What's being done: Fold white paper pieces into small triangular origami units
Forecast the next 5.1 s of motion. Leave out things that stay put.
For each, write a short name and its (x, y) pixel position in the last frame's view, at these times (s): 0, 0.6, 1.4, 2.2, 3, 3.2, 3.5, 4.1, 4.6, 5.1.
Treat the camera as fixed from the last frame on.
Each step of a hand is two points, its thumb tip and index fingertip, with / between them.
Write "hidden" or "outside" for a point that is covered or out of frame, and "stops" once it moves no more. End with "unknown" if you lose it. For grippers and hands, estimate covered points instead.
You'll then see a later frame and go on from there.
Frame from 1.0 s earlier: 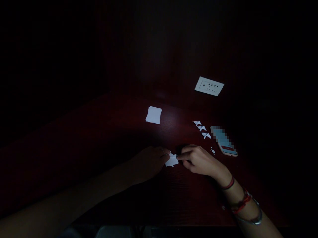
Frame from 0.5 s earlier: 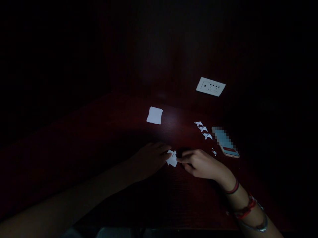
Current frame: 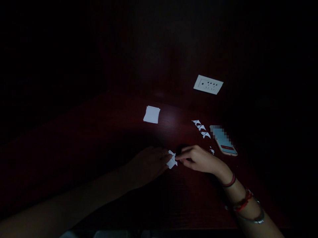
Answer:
right hand: (184, 160)/(174, 161) (177, 156)/(175, 151) (177, 155)/(175, 150) (179, 155)/(173, 155) (177, 155)/(173, 156) (177, 155)/(172, 155) (176, 156)/(173, 156) (182, 159)/(175, 162) (182, 159)/(173, 158) (182, 159)/(173, 159)

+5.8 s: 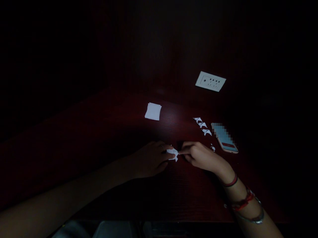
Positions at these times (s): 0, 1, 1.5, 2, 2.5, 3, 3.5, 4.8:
right hand: (186, 155)/(176, 156) (184, 155)/(174, 155) (184, 157)/(173, 157) (187, 154)/(176, 158) (183, 150)/(173, 148) (175, 147)/(172, 145) (177, 147)/(174, 150) (182, 150)/(173, 151)

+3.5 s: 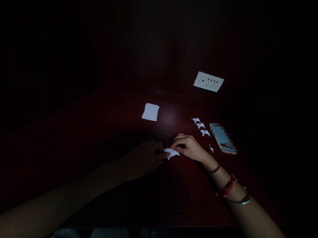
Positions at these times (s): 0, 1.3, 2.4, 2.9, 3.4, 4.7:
left hand: (162, 161)/(170, 156) (163, 161)/(172, 157) (161, 160)/(171, 156) (165, 160)/(171, 157) (164, 161)/(169, 157) (165, 145)/(168, 148)
right hand: (173, 148)/(170, 151) (180, 151)/(170, 152) (181, 145)/(174, 143) (175, 149)/(172, 152) (174, 149)/(173, 150) (174, 149)/(172, 149)

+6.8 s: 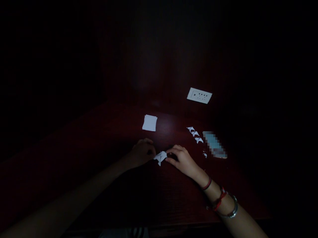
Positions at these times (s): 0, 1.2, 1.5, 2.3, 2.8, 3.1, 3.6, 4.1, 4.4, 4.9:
folded white origami star: (160, 157) (163, 153) (164, 151) (172, 152) (202, 153) (205, 150) (203, 149) (203, 146) stops
left hand: (155, 155)/(156, 156) (154, 150)/(155, 147) (154, 150)/(156, 149) (157, 150)/(160, 149) (188, 153)/(190, 150) (199, 151)/(199, 147) (200, 149)/(200, 146) (201, 147)/(201, 146) (200, 146)/(200, 145) (198, 147)/(198, 146)
right hand: (167, 159)/(166, 153) (165, 157)/(166, 138) (166, 157)/(165, 138) (175, 156)/(174, 149) (206, 157)/(203, 150) (208, 154)/(206, 146) (210, 151)/(208, 143) (208, 149)/(206, 145) (211, 147)/(208, 144) (212, 154)/(206, 152)

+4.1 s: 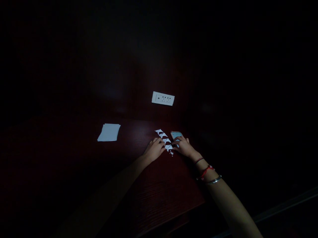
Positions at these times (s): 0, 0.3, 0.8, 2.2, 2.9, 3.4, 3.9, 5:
small white paper scraps: (171, 153) (171, 153) (172, 154) hidden (189, 164) hidden hidden (193, 170)
left hand: (166, 148)/(166, 147) (165, 148)/(165, 146) (163, 149)/(164, 148) (169, 160)/(174, 158) (164, 155)/(172, 152) (165, 159)/(170, 157) (185, 168)/(189, 165) (88, 145)/(91, 137)
right hand: (174, 149)/(172, 145) (175, 146)/(173, 144) (176, 153)/(170, 152) (187, 165)/(175, 166) (194, 164)/(185, 165) (184, 164)/(175, 166) (202, 164)/(191, 162) (104, 143)/(103, 139)

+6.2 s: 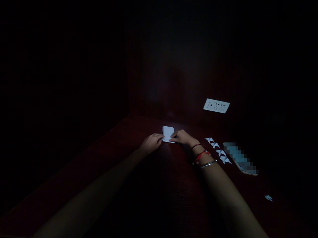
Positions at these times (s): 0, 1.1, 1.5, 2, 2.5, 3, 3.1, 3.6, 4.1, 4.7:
white rectangular paper sheet: (168, 134) (169, 133) (182, 150) (190, 169) (192, 167) (191, 167) (191, 167) (196, 155) (190, 177) (196, 177)
left hand: (161, 140)/(166, 137) (160, 139)/(165, 131) (170, 142)/(173, 138) (181, 169)/(188, 163) (181, 171)/(187, 164) (182, 171)/(187, 163) (183, 170)/(187, 162) (182, 158)/(184, 144) (184, 160)/(187, 159) (183, 172)/(187, 168)
right hand: (171, 141)/(171, 139) (174, 137)/(175, 138) (196, 160)/(193, 159) (201, 167)/(196, 154) (198, 166)/(192, 156) (195, 174)/(191, 157) (195, 174)/(191, 157) (205, 157)/(197, 153) (200, 164)/(194, 155) (199, 166)/(192, 164)

